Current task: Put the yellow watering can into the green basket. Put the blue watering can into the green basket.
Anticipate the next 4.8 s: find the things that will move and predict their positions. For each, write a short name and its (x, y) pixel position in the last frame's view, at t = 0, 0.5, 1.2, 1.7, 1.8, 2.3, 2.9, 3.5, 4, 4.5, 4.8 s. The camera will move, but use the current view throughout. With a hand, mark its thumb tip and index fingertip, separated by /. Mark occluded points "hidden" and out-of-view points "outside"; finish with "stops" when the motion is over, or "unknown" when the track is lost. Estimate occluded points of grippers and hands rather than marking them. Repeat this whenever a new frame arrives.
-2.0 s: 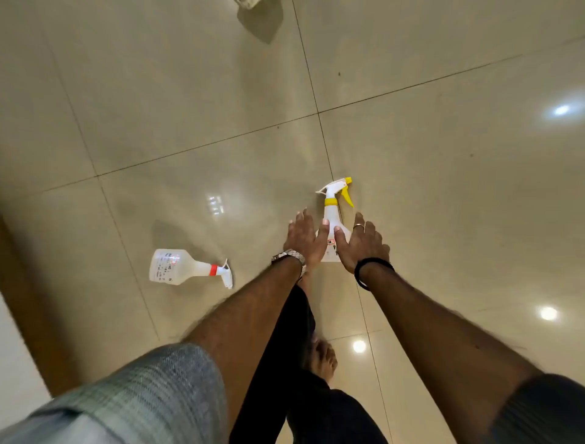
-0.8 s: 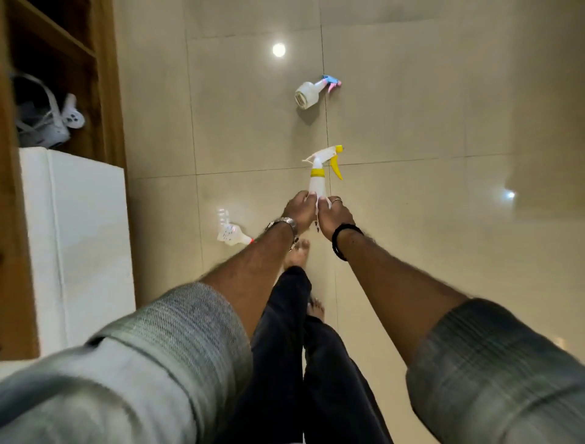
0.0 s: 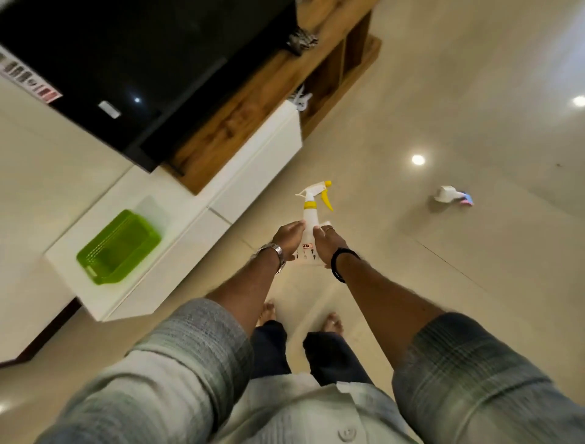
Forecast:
spray bottle with yellow trigger: (311, 224) (192, 245) (76, 256) (92, 253) stops
left hand: (305, 222)/(312, 226) (183, 253)/(192, 250) (80, 268)/(77, 263) (91, 259)/(85, 253) (90, 260)/(83, 255) (96, 281)/(74, 273) (190, 273)/(183, 253) (394, 216)/(394, 188) (493, 177)/(494, 155) (524, 130)/(515, 120) (500, 140)/(492, 132)
right hand: (316, 225)/(317, 232) (193, 246)/(202, 251) (76, 263)/(86, 250) (97, 257)/(103, 248) (95, 257)/(100, 248) (112, 267)/(113, 248) (225, 258)/(235, 233) (446, 247)/(472, 234) (543, 215)/(569, 212) (573, 164)/outside (537, 172)/(551, 175)

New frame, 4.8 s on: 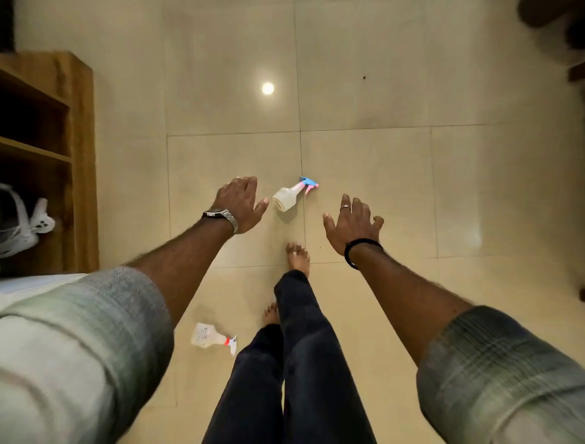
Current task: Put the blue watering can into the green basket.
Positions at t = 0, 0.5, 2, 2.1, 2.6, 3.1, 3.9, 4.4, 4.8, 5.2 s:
spray bottle with blue and pink trigger: (292, 195) (292, 195) (216, 249) (190, 276) outside outside outside outside outside outside
left hand: (264, 199)/(252, 183) (281, 190)/(273, 183) (214, 269)/(215, 272) (189, 303)/(193, 306) outside outside outside outside outside outside
right hand: (329, 215)/(347, 197) (302, 197)/(314, 190) (226, 256)/(225, 256) (199, 288)/(198, 285) outside outside outside outside outside outside

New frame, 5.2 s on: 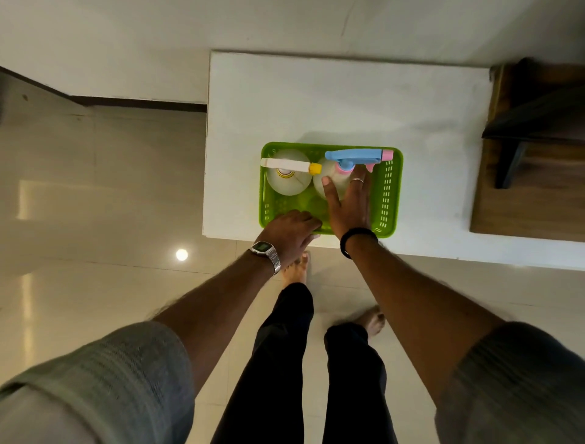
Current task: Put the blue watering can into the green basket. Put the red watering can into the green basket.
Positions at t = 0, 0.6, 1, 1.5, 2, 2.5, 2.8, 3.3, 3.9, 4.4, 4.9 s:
spray bottle with red collar: (447, 343) (447, 343) (447, 343) (447, 343) (447, 343) (447, 343) (447, 343) (448, 349) (509, 370) outside outside
left hand: (314, 234)/(314, 227) (312, 241)/(314, 224) (318, 260)/(309, 261) (374, 324)/(365, 321) (520, 411)/(505, 395) (518, 408)/(508, 390) (513, 388)/(505, 373) (487, 367)/(484, 352) (553, 386)/(533, 366) outside outside
right hand: (326, 179)/(351, 169) (329, 200)/(359, 185) (359, 261)/(374, 232) (419, 381)/(428, 364) (503, 443)/(492, 437) (497, 432)/(476, 422) (490, 410)/(469, 400) (474, 362)/(468, 350) (539, 383)/(523, 376) outside outside

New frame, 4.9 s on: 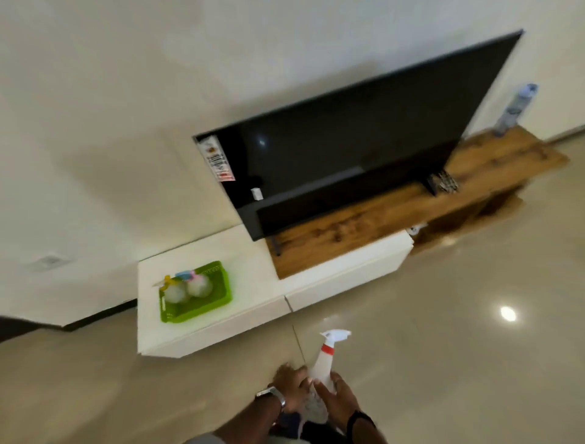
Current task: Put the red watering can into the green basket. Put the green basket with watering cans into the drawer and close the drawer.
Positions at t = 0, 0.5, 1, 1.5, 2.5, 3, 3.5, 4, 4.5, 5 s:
spray bottle with red collar: (321, 372) (223, 328) (169, 326) (196, 291) (212, 291) stops
white drawer: (221, 330) (221, 330) (221, 330) (221, 330) (221, 330) (221, 330) (227, 332) (227, 334) (227, 349) (227, 360)
left hand: (307, 374)/(304, 375) (203, 342)/(209, 337) (147, 336)/(153, 325) (180, 310)/(180, 291) (181, 338)/(184, 315) (192, 367)/(196, 356) (192, 373)/(191, 365) (205, 357)/(195, 341) (207, 391)/(200, 368) (214, 420)/(204, 393)
right hand: (311, 381)/(320, 373) (210, 345)/(222, 330) (153, 337)/(171, 317) (181, 291)/(193, 283) (208, 300)/(222, 287) (227, 344)/(234, 346) (233, 328)/(237, 323) (230, 345)/(240, 321) (240, 379)/(244, 348) (244, 403)/(249, 370)

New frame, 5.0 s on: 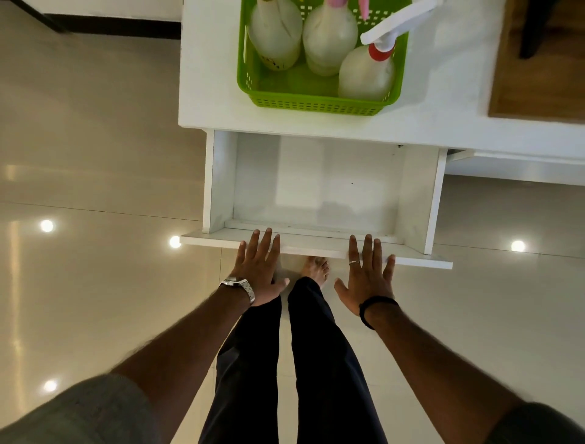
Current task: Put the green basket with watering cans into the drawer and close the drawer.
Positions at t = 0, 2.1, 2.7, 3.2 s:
spray bottle with yellow trigger: (275, 29) (270, 58) (254, 201) (256, 221)
spray bottle with blue and pink trigger: (330, 33) (325, 63) (293, 205) (289, 224)
spray bottle with red collar: (369, 69) (360, 105) (320, 235) (308, 248)
green plastic basket: (322, 55) (316, 82) (289, 219) (284, 235)
white drawer: (318, 203) (311, 221) stops
left hand: (287, 278)/(277, 235) (209, 27)/(257, 67) (214, 196)/(241, 205) (230, 212)/(247, 220)
right hand: (334, 277)/(355, 238) (415, 55)/(382, 62) (373, 205)/(341, 205) (350, 222)/(325, 227)

